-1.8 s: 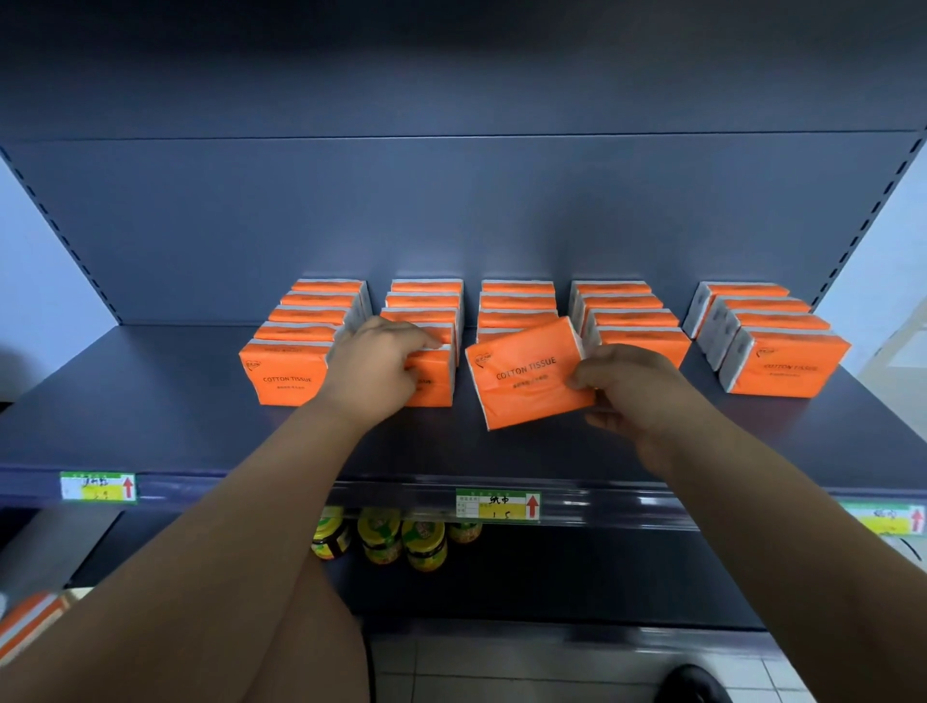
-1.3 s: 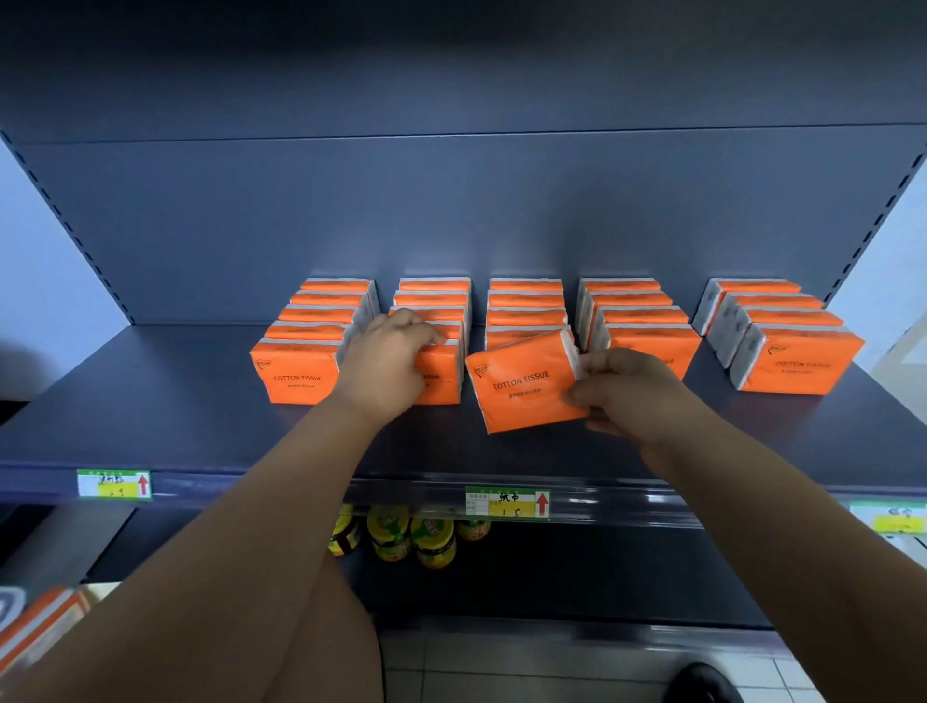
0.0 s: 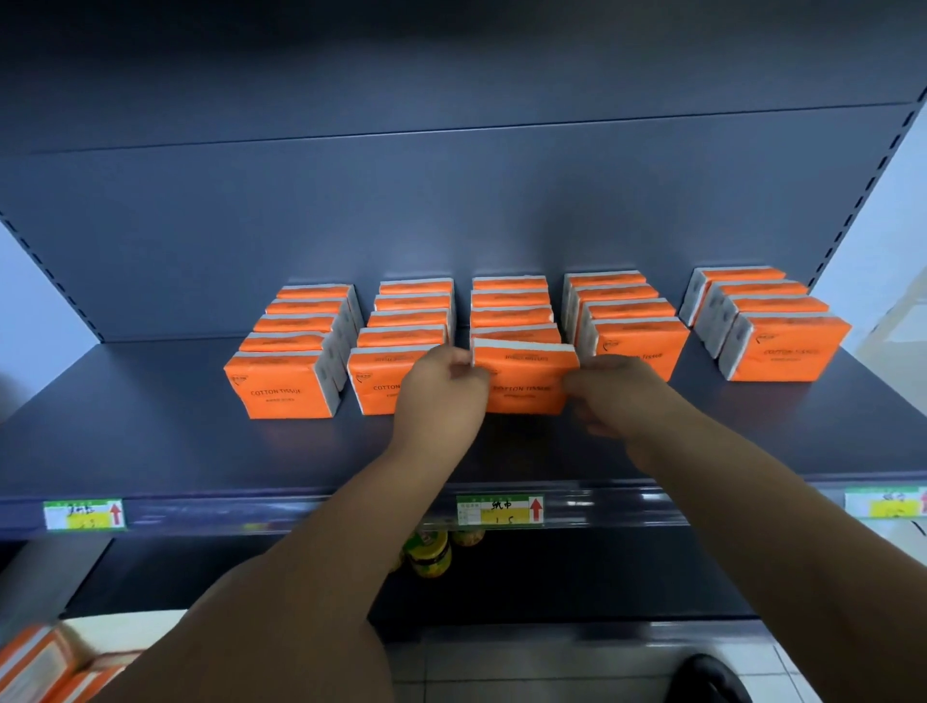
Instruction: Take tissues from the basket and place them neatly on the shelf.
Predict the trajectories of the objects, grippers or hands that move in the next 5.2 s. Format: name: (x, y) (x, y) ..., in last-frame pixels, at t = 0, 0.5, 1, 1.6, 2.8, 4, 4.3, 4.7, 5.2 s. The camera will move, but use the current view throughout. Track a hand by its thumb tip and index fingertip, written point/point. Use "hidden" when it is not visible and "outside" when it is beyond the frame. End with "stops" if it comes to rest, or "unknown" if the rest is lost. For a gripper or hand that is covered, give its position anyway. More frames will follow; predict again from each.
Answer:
left hand: (473, 369)/(490, 364) (484, 378)/(486, 384) (499, 375)/(501, 373) (508, 369)/(504, 363) (383, 409)/(351, 391) outside outside outside outside
right hand: (567, 386)/(563, 391) (555, 381)/(567, 381) (536, 379)/(547, 370) (539, 370)/(545, 363) (402, 349)/(413, 309) outside outside outside outside/(18, 681)

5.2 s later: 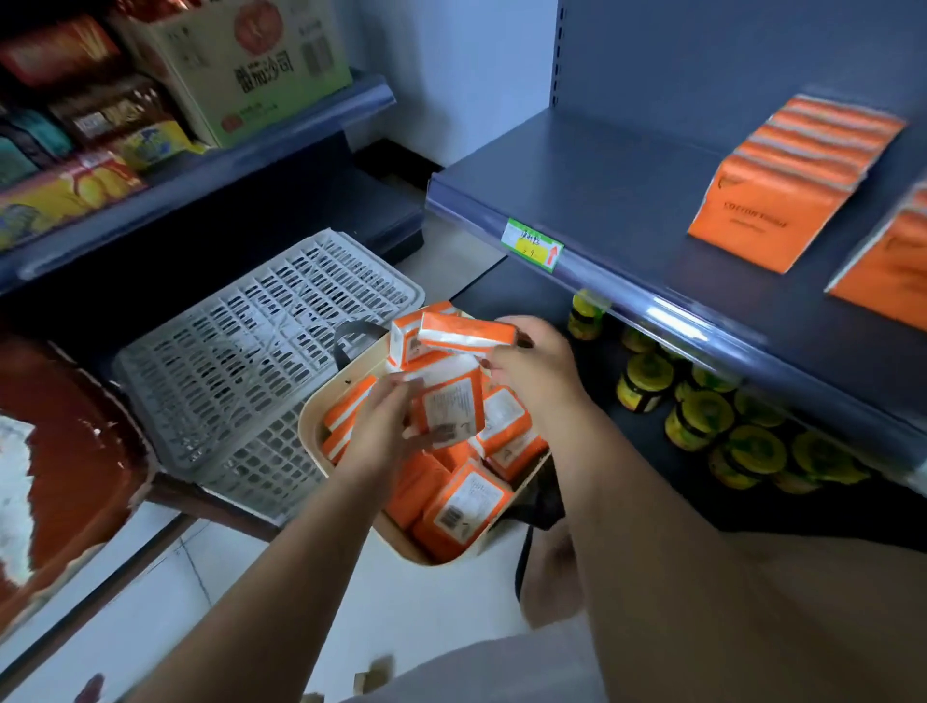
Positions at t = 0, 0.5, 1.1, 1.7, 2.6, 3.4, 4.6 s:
orange tissue pack: (446, 409) (511, 339) outside outside outside outside outside
orange tissue pack: (466, 333) (573, 281) outside outside outside outside outside
left hand: (419, 381)/(429, 384) (511, 348)/(475, 274) outside outside outside outside outside
right hand: (487, 348)/(486, 331) (571, 319)/(606, 276) outside outside outside outside outside

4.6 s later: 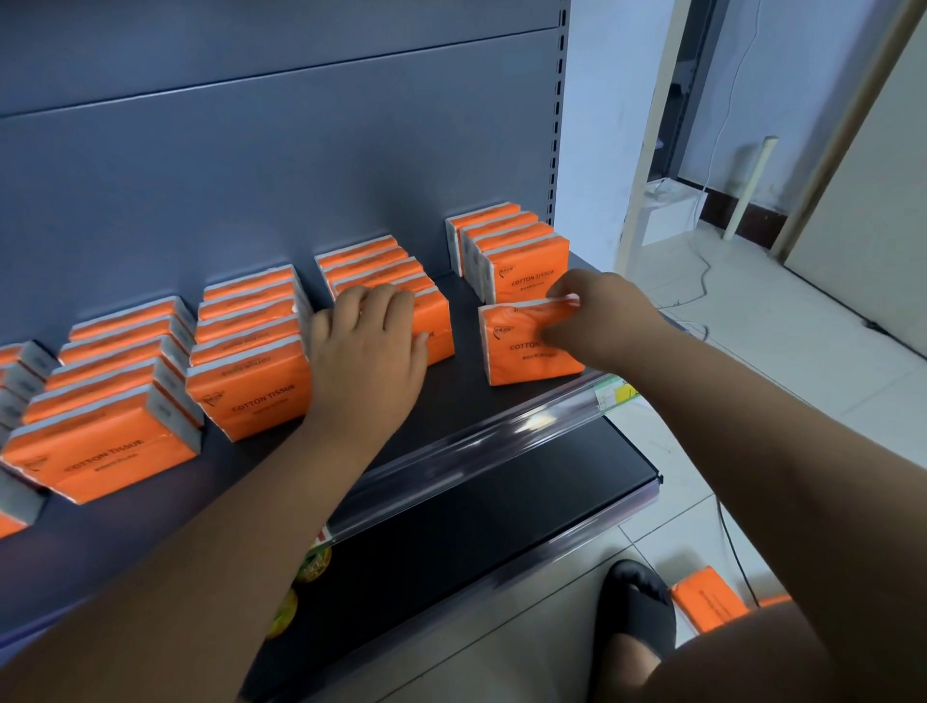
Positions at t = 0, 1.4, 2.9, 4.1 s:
orange tissue pack: (417, 329) (393, 338) stops
orange tissue pack: (530, 341) (542, 293) (540, 283) (538, 295)
left hand: (413, 331)/(401, 299) (537, 328)/(520, 285) (523, 314)/(526, 303) (294, 350)/(240, 316)
right hand: (549, 326)/(551, 292) (564, 287)/(576, 263) (550, 290)/(545, 302) (326, 332)/(339, 272)

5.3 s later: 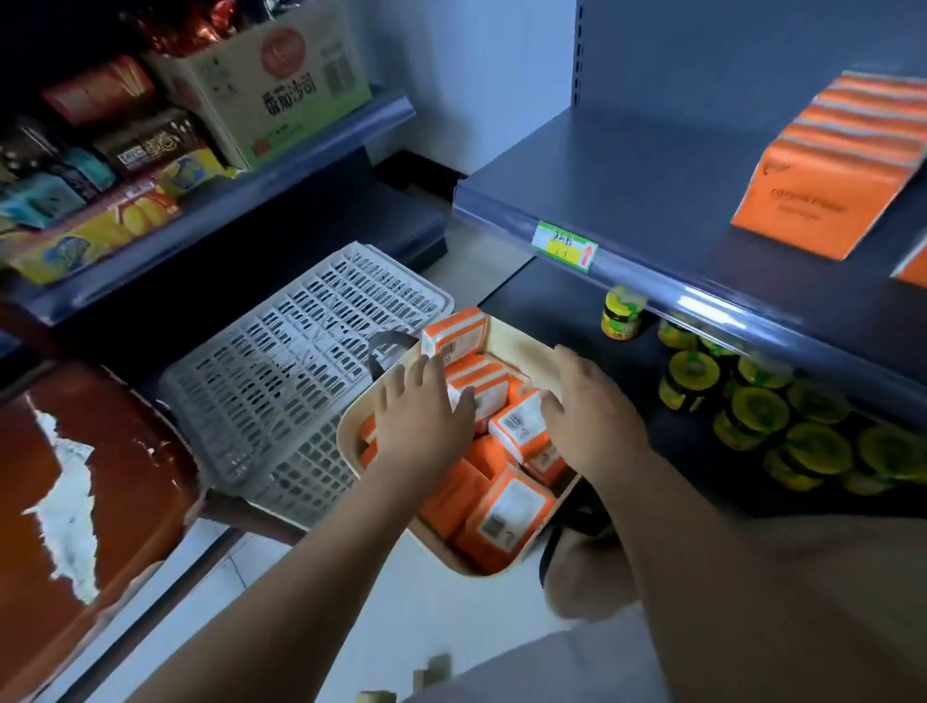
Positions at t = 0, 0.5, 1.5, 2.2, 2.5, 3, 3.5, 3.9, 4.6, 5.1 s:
orange tissue pack: (455, 335) (453, 327) (429, 279) outside outside outside outside outside outside outside
orange tissue pack: (524, 423) (507, 400) (505, 317) outside outside hidden hidden hidden hidden hidden
left hand: (468, 384)/(436, 355) (444, 342)/(420, 322) (405, 301)/(389, 276) outside unknown
right hand: (545, 393)/(557, 354) (491, 400)/(483, 369) (541, 367)/(542, 330) outside unknown

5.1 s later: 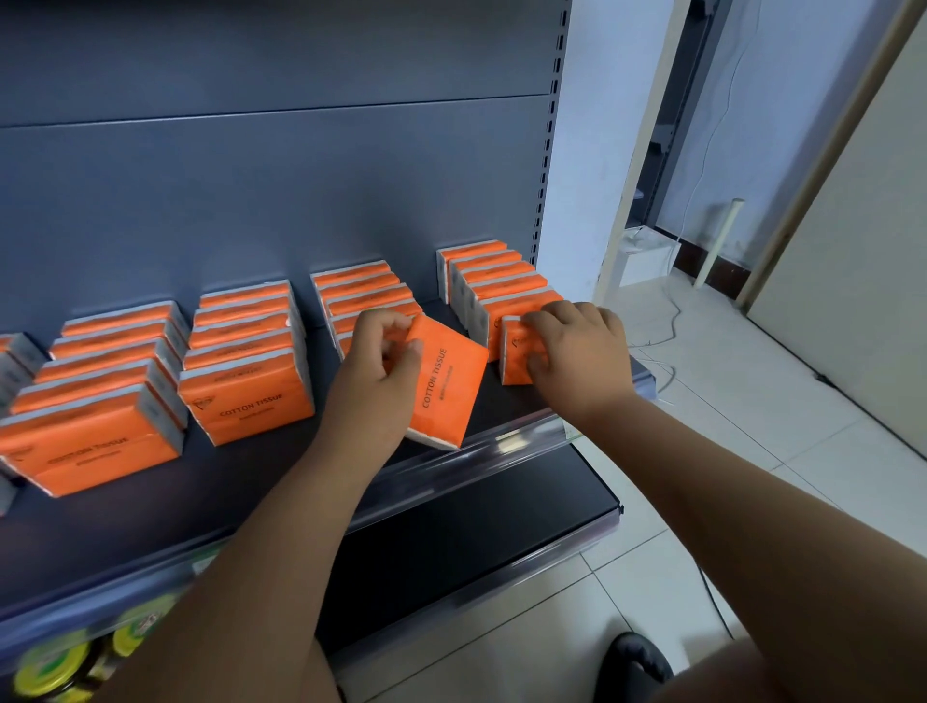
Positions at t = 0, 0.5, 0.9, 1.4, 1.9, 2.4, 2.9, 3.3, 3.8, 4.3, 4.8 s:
orange tissue pack: (437, 381) (431, 388) (409, 394) (420, 393) (416, 395) (394, 390) (402, 377) stops
left hand: (416, 337)/(415, 324) (412, 333)/(394, 340) (395, 339)/(379, 344) (404, 337)/(391, 345) (399, 340)/(384, 344) (406, 353)/(396, 338) (411, 369)/(369, 327) (381, 395)/(351, 367) (369, 396)/(356, 391) (372, 383)/(359, 394) (377, 379)/(356, 390)
right hand: (539, 350)/(532, 324) (534, 357)/(528, 318) (523, 355)/(521, 311) (522, 360)/(525, 316) (517, 362)/(521, 313) (457, 387)/(433, 326) (435, 378)/(432, 334) (436, 378)/(432, 332) (453, 383)/(444, 330) (443, 380)/(444, 322) (431, 371)/(436, 335)

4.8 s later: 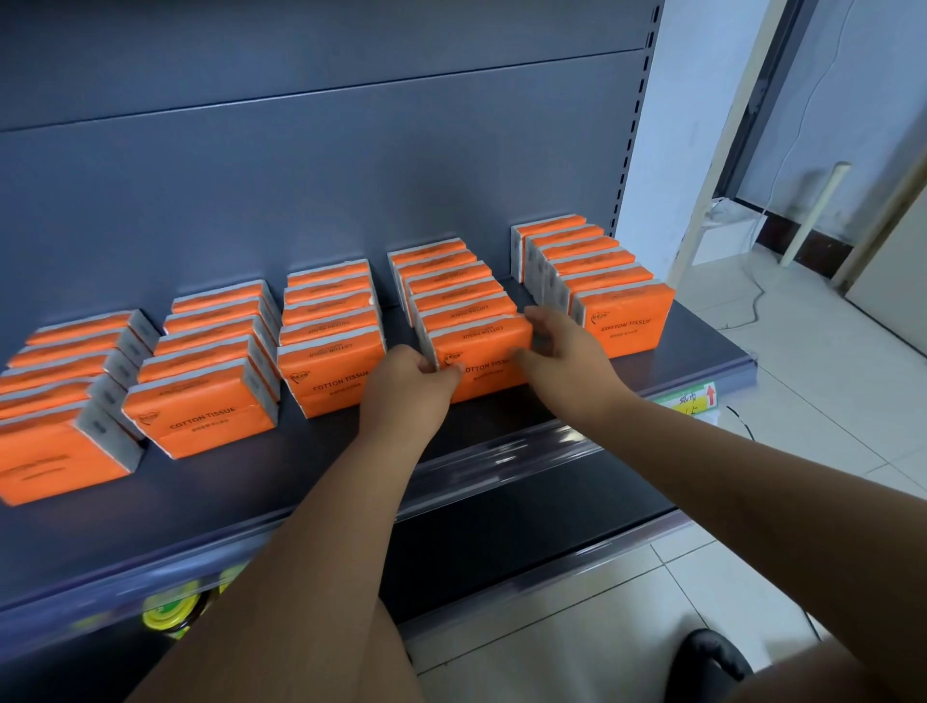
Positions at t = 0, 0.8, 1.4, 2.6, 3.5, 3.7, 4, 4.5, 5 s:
left hand: (462, 358)/(441, 368) (464, 385)/(449, 365) (468, 383)/(448, 365) (444, 373)/(432, 372) (345, 383)/(333, 443) (95, 516)/(102, 520) outside outside outside
right hand: (517, 350)/(520, 313) (536, 313)/(537, 333) (536, 318)/(543, 343) (524, 356)/(515, 322) (445, 373)/(452, 414) (186, 487)/(193, 440) outside outside outside

